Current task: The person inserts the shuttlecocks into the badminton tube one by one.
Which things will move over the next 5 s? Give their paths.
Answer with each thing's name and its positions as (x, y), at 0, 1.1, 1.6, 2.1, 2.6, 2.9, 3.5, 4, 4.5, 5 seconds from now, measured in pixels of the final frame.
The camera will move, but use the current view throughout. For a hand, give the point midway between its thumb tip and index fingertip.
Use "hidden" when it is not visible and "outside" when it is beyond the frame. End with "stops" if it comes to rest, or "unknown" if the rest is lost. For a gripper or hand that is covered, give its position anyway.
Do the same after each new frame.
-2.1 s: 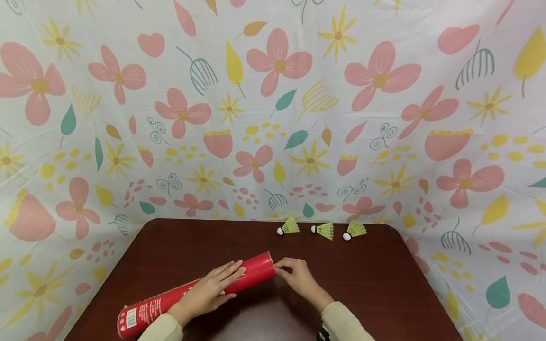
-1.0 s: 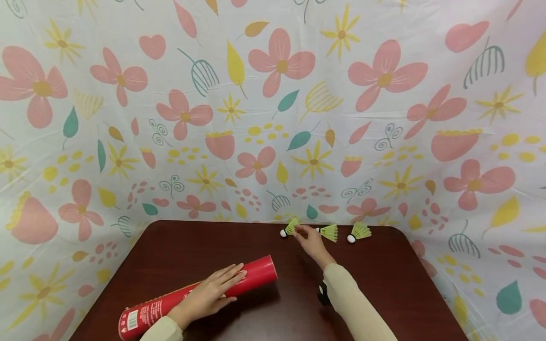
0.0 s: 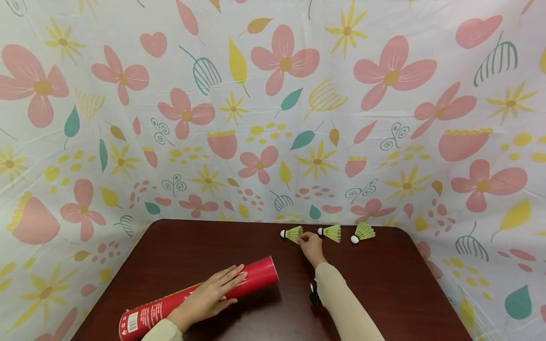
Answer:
yellow shuttlecock: (293, 234) (290, 238) (290, 239) (292, 244) (286, 258) (280, 263) (277, 263) (274, 264) (276, 265) hidden
right hand: (307, 238) (306, 238) (308, 240) (312, 246) (306, 258) (298, 265) (292, 267) (288, 268) stops

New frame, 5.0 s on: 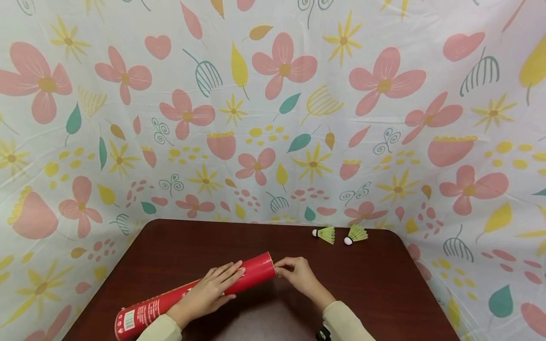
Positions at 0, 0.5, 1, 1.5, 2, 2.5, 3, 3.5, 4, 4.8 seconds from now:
yellow shuttlecock: (324, 234) (324, 234) (324, 234) (324, 234) (323, 233) (321, 236) (316, 237) (310, 241) (303, 243) (290, 254)
right hand: (282, 269) (292, 268) (314, 260) (335, 238) (337, 236) (333, 238) (331, 240) (327, 244) (322, 248) (310, 260)

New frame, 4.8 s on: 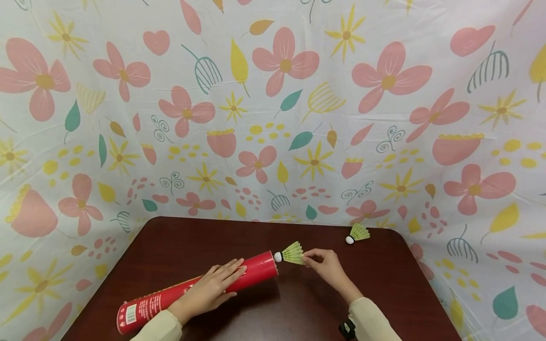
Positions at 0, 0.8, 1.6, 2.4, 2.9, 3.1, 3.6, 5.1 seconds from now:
yellow shuttlecock: (290, 254) (281, 260) (279, 261) hidden hidden hidden hidden hidden
right hand: (310, 259) (297, 266) (292, 266) (287, 270) (292, 275) (298, 272) (333, 247) (370, 242)

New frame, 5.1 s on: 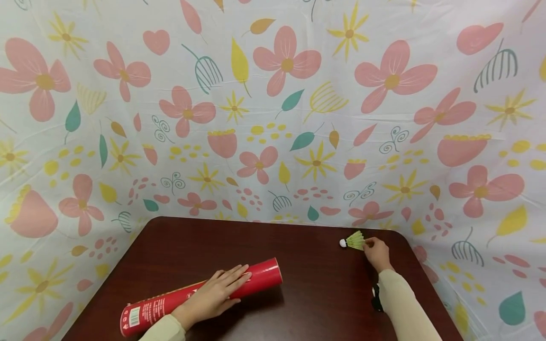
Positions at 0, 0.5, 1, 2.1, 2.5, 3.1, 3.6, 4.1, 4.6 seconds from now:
yellow shuttlecock: (353, 242) (346, 244) (339, 245) (320, 250) (310, 253) (293, 261) (289, 266) (288, 267) (285, 267)
right hand: (373, 243) (364, 247) (359, 248) (341, 258) (331, 261) (313, 269) (306, 273) (303, 274) (298, 275)

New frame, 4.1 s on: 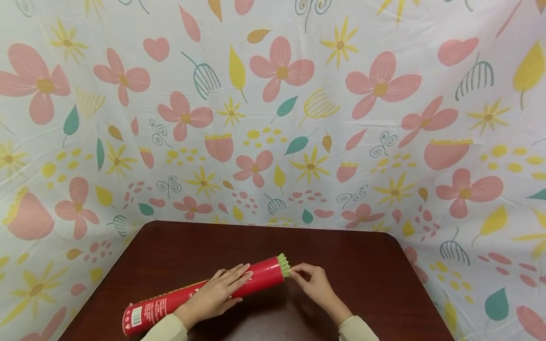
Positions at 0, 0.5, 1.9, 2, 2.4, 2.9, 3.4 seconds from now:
red badminton tube: (203, 295) (202, 295) (200, 293) (199, 290) (195, 280) stops
left hand: (255, 289) (255, 289) (251, 283) (250, 278) (244, 265) stops
right hand: (298, 274) (294, 275) (309, 274) (312, 277) (316, 284) (317, 287) (318, 289)

